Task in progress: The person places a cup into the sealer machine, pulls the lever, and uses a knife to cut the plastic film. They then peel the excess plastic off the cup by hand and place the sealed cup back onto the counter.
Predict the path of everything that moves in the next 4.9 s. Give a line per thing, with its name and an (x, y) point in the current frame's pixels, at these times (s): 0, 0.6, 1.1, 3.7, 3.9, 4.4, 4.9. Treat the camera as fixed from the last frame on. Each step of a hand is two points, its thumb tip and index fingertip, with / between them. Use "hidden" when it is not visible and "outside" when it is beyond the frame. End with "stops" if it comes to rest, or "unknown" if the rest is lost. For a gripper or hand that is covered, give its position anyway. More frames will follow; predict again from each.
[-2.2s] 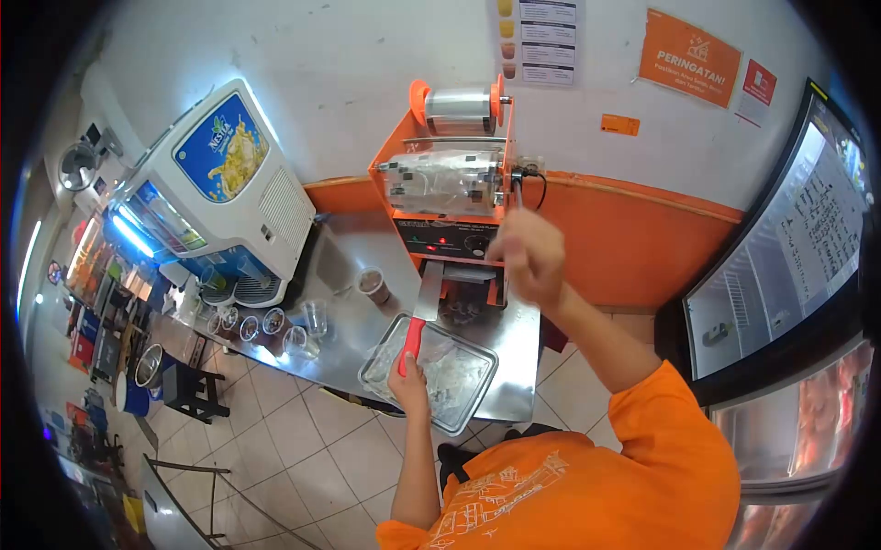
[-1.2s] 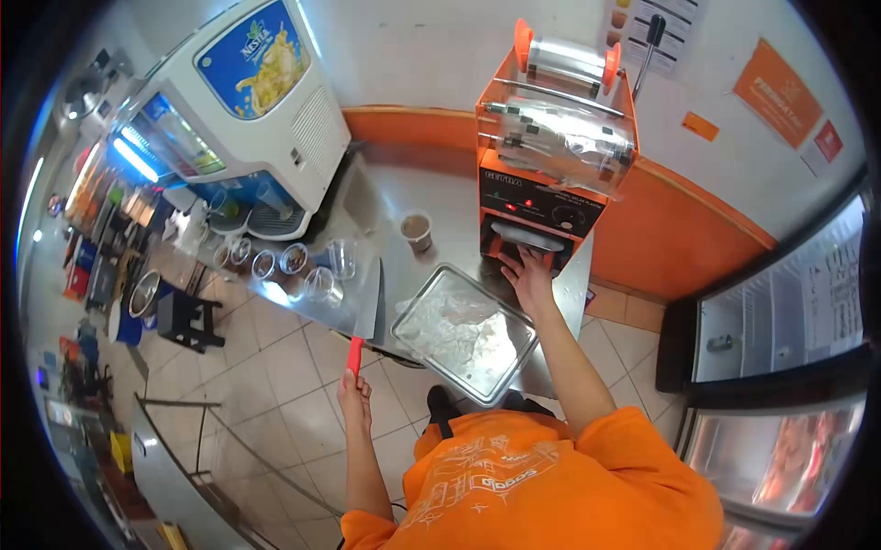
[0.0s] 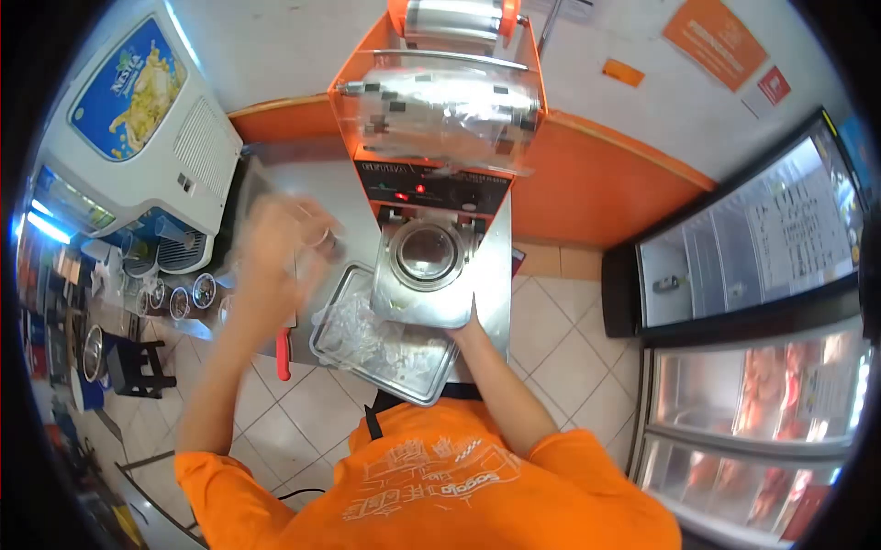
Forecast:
plastic cup of brown drink: (427, 250) (408, 261) (362, 333) (306, 278) stops
plastic cup of brown drink: (204, 291) (204, 291) (204, 291) hidden (220, 386) (293, 379) (394, 345)
left hand: (316, 247)/(319, 218) (432, 276)/(407, 253) (315, 335)/(335, 324) (217, 352)/(190, 342) (222, 375)/(193, 363) (296, 401)/(260, 369) (401, 381)/(369, 320)
right hand: (460, 271)/(439, 264) (468, 274)/(446, 267) (512, 318)/(498, 320) (439, 154)/(433, 73) (434, 159)/(432, 78) (441, 173)/(413, 101) (387, 387)/(380, 294)

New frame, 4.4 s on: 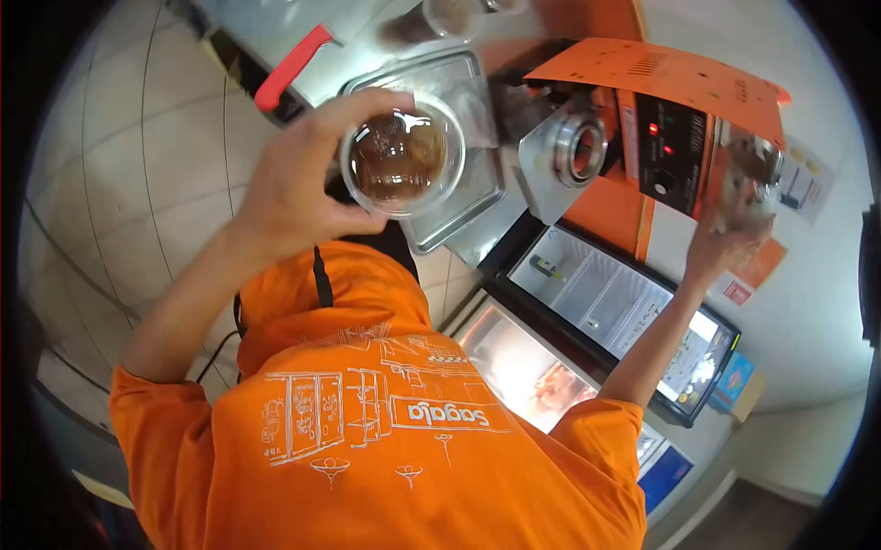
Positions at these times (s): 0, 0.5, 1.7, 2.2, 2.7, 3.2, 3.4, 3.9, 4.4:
red-handled knife: (324, 34) (324, 34) (324, 34) (324, 34) (300, 55) (472, 236) (506, 224) (544, 173) (548, 154)
sliding metal cup holder of the sealer: (567, 155) (567, 155) (596, 146) (595, 128) (599, 133) (599, 133) (599, 133) (599, 133) hidden
plastic cup of brown drink: (401, 155) (599, 249) (620, 141) hidden hidden hidden hidden hidden hidden
left hand: (389, 202)/(403, 103) (575, 283)/(630, 228) (555, 193)/(552, 147) (286, 81)/(256, 48) (238, 150)/(250, 151) (409, 333)/(395, 311) (450, 302)/(436, 281) (493, 245)/(481, 220) (501, 210)/(490, 183)
right hand: (710, 198)/(773, 220) (582, 291)/(660, 228) (563, 212)/(560, 199) (602, 158)/(599, 147) (440, 207)/(430, 184) (424, 324)/(411, 291) (459, 288)/(447, 259) (521, 222)/(496, 191) (541, 197)/(505, 177)

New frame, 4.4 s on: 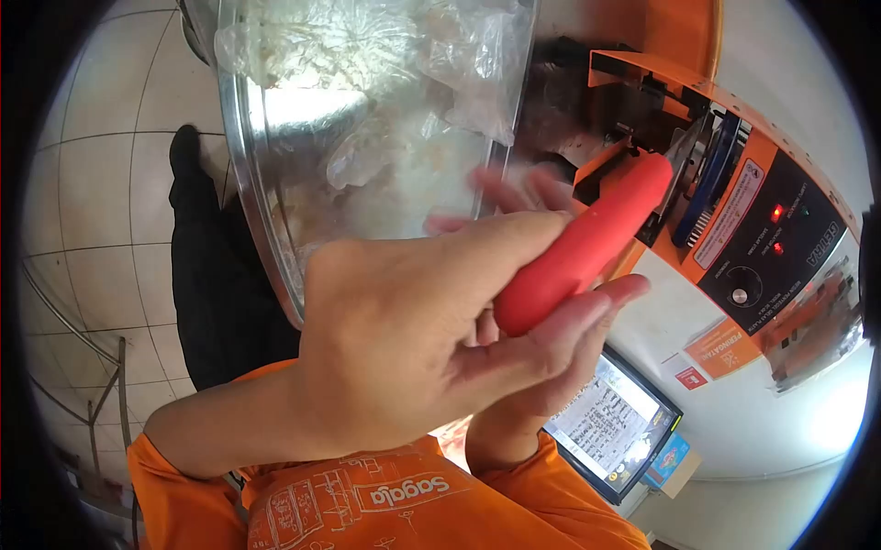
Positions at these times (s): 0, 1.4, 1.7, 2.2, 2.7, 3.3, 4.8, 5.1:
red-handled knife: (636, 190) (666, 193) (664, 186) (678, 167) (682, 164) (695, 168) (679, 223) (668, 196)
left hand: (565, 311)/(555, 222) (597, 331)/(628, 240) (584, 313)/(613, 224) (628, 262)/(649, 194) (630, 263)/(667, 187) (643, 269)/(688, 199) (634, 352)/(629, 272) (628, 320)/(627, 230)
right hand: (650, 293)/(551, 209) (823, 297)/(836, 280) (818, 292)/(833, 275) (819, 304)/(827, 302) (824, 384)/(820, 383) (816, 406)/(803, 408) (806, 390)/(802, 387) (809, 407)/(805, 404)

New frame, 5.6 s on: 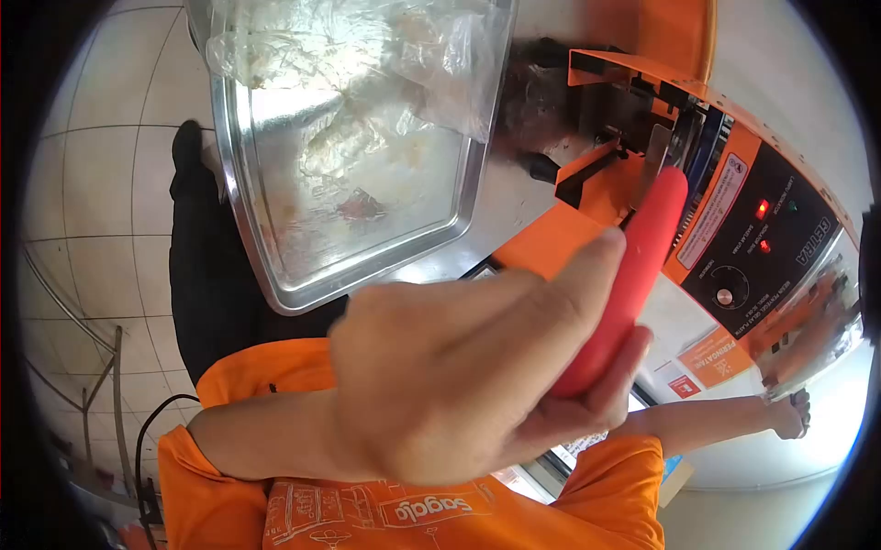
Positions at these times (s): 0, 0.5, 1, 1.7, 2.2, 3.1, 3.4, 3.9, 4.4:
red-handled knife: (661, 206) (627, 176) (638, 167) (740, 218) (759, 263) (728, 258) (730, 230) (703, 224) (714, 241)
sealer lever with black grip: hidden hidden hidden (785, 386) (786, 393) (791, 405) (787, 413) (787, 406) (785, 395)
left hand: (570, 321)/(602, 225) (542, 279)/(537, 188) (557, 264)/(547, 179) (674, 294)/(652, 226) (755, 330)/(700, 317) (712, 319)/(665, 308) (708, 296)/(667, 277) (687, 306)/(638, 267) (686, 322)/(649, 279)

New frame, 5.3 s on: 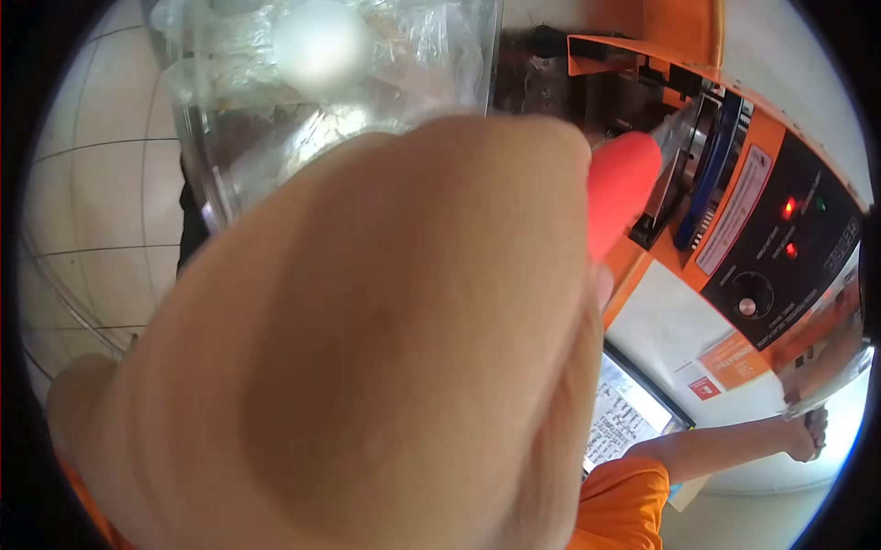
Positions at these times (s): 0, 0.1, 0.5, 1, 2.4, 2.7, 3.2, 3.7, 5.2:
red-handled knife: (636, 162) (639, 157) (666, 160) (667, 169) (343, 260) (299, 199) (312, 149) (323, 145) (319, 161)
sealer lever with black grip: hidden hidden hidden (782, 426) (738, 407) (739, 404) (739, 407) (802, 424) hidden
left hand: (576, 281)/(561, 164) (564, 286)/(561, 169) (609, 319)/(610, 199) (637, 341)/(639, 227) (250, 411)/(253, 273) (213, 326)/(222, 230) (220, 275)/(225, 203) (218, 266)/(225, 204) (125, 327)/(110, 205)
right hand: (823, 437)/(813, 442) (821, 445)/(812, 446) (807, 476)/(805, 464) (785, 499)/(777, 483) (724, 508)/(701, 488) (724, 509)/(701, 490) (728, 503)/(706, 492) (809, 424)/(813, 425) (778, 338)/(769, 336)

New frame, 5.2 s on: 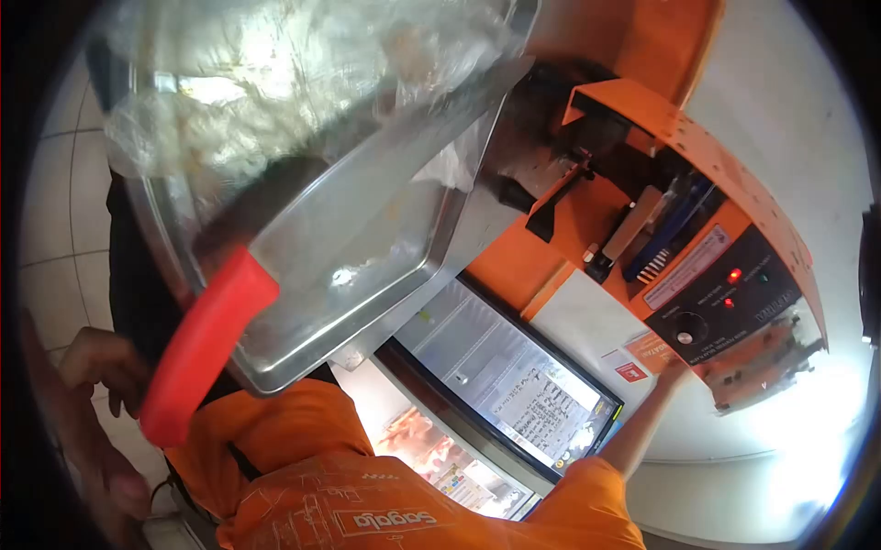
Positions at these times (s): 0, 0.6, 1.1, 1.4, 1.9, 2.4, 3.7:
sliding metal cup holder of the sealer: (633, 224) (645, 223) (610, 256) (598, 266) (598, 260) (616, 289) (640, 358)
left hand: (143, 484)/(45, 286) (209, 548)/(208, 539) unknown
right hand: (706, 343)/(696, 339) (639, 266)/(643, 234) (537, 366)/(535, 321) (507, 371)/(525, 325) (540, 269)/(559, 240) (591, 269)/(617, 246) (643, 345)/(658, 332)

